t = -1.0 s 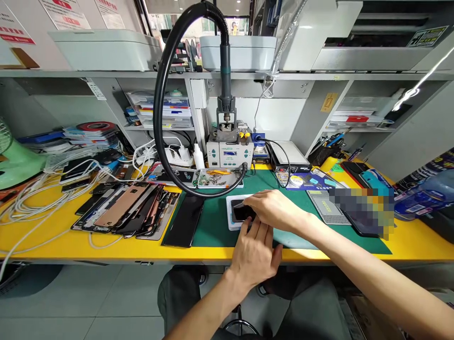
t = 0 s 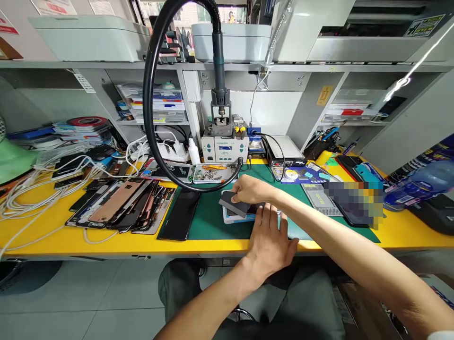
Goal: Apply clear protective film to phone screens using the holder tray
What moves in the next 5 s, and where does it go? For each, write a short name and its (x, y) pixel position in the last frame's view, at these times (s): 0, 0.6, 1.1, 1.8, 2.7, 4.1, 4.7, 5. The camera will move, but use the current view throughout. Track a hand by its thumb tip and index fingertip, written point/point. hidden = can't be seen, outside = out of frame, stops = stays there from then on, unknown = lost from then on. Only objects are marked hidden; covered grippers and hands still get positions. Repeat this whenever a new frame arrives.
gray squeegee card: (234, 202) (237, 199) (242, 199) (258, 188) (280, 207) (265, 202) hidden hidden
left hand: (299, 239)/(284, 212) (298, 239)/(285, 211) (299, 239)/(285, 211) (251, 234)/(260, 224) (234, 215)/(241, 206) (251, 224)/(257, 210) (250, 225)/(256, 211) (249, 227)/(255, 215)
right hand: (237, 197)/(246, 193) (236, 198)/(238, 200) (241, 200)/(241, 202) (255, 188)/(254, 191) (279, 214)/(273, 207) (280, 210)/(266, 206) (274, 199)/(262, 197) (270, 200)/(258, 198)

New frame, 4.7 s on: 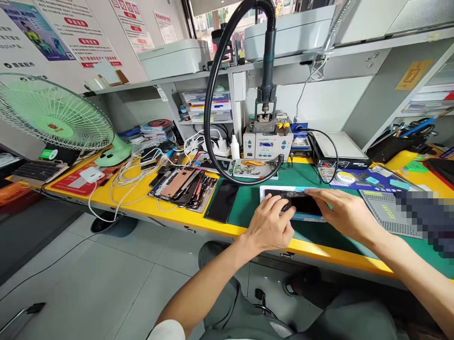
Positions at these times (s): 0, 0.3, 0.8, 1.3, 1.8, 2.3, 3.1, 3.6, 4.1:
black phone screen assembly: (297, 203) (292, 201) (288, 199) (284, 198) (282, 196) (284, 194) (279, 197) (298, 201) (292, 203)
gray squeegee card: hidden hidden hidden hidden hidden hidden hidden (314, 185) (300, 193)
left hand: (289, 222)/(297, 209) (288, 223)/(295, 213) (289, 223)/(295, 212) (287, 223)/(295, 212) (286, 221)/(295, 212) (289, 219)/(293, 217) (287, 223)/(294, 214) (275, 209)/(282, 196) (271, 207)/(274, 187)
right hand: (319, 200)/(305, 196) (314, 200)/(300, 197) (304, 197)/(292, 194) (304, 195)/(290, 191) (297, 202)/(287, 200) (289, 205)/(286, 203) (288, 199)/(276, 195) (316, 186)/(307, 185) (300, 196)/(296, 196)

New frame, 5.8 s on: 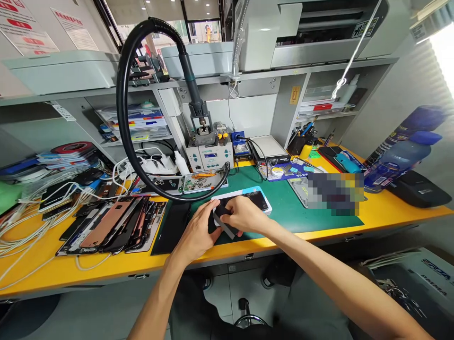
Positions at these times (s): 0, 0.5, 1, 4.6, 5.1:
black phone screen assembly: (237, 202) (242, 206) (241, 204) (64, 183) (48, 189)
gray squeegee card: (225, 223) (238, 227) hidden hidden hidden
left hand: (221, 225)/(220, 201) (222, 226)/(225, 204) (239, 228)/(243, 213) (27, 190)/(36, 195) (8, 202)/(23, 203)
right hand: (228, 215)/(234, 218) (240, 225)/(243, 230) (261, 200)/(255, 202) unknown

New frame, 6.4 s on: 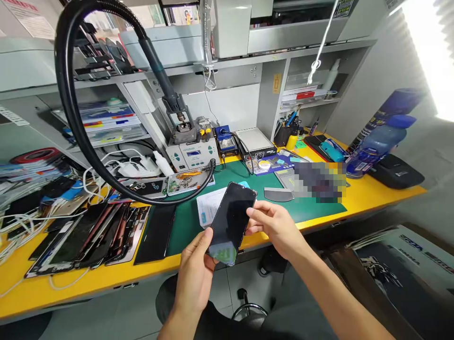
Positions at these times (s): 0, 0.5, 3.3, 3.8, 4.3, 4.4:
black phone screen assembly: (231, 219) (229, 210) outside outside (71, 280) (129, 261)
left hand: (215, 229)/(217, 227) (215, 213)/(221, 210) outside outside (77, 313)/(56, 315) (119, 295)/(105, 294)
right hand: (246, 210)/(248, 216) (242, 194)/(243, 198) unknown

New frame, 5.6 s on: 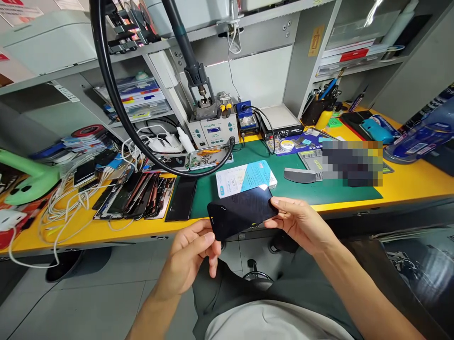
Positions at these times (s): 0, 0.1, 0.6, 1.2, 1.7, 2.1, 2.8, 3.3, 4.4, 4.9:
black phone screen assembly: (243, 212) (243, 212) (243, 213) (249, 194) (249, 181) (245, 180) (247, 181) (252, 189) (262, 241) (252, 209)
left hand: (214, 233)/(220, 233) (216, 232)/(218, 231) (214, 228)/(212, 233) (222, 210)/(217, 218) (227, 194)/(218, 203) (225, 193)/(221, 200) (223, 195)/(222, 202) (216, 201)/(214, 198) (203, 223)/(224, 223) (223, 223)/(220, 229)
right hand: (271, 200)/(263, 203) (271, 200)/(264, 204) (271, 204)/(272, 212) (258, 208)/(264, 195) (278, 180)/(272, 174) (276, 181)/(272, 178) (280, 191)/(274, 187) (299, 208)/(289, 207) (307, 222)/(316, 211) (300, 213)/(299, 228)

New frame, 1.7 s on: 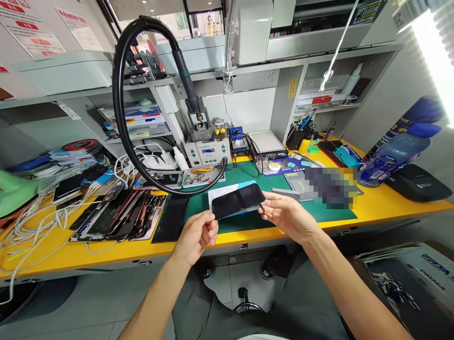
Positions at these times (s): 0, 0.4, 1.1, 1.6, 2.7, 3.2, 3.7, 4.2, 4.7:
black phone screen assembly: (238, 201) (235, 200) (237, 202) (240, 209) (248, 261) (240, 229) (234, 230) (234, 232) (235, 235)
left hand: (217, 213)/(209, 223) (216, 213)/(211, 220) (213, 215)/(212, 222) (207, 222)/(205, 218) (193, 244)/(213, 243) (213, 243)/(210, 249) (207, 243)/(201, 254) (208, 244)/(199, 257) (209, 245)/(201, 258)
right hand: (264, 201)/(259, 195) (262, 202)/(259, 198) (266, 212)/(261, 208) (280, 228)/(272, 227) (289, 241)/(293, 231) (282, 233)/(282, 247) (279, 238)/(280, 251) (271, 238)/(273, 250) (270, 239)/(274, 251)

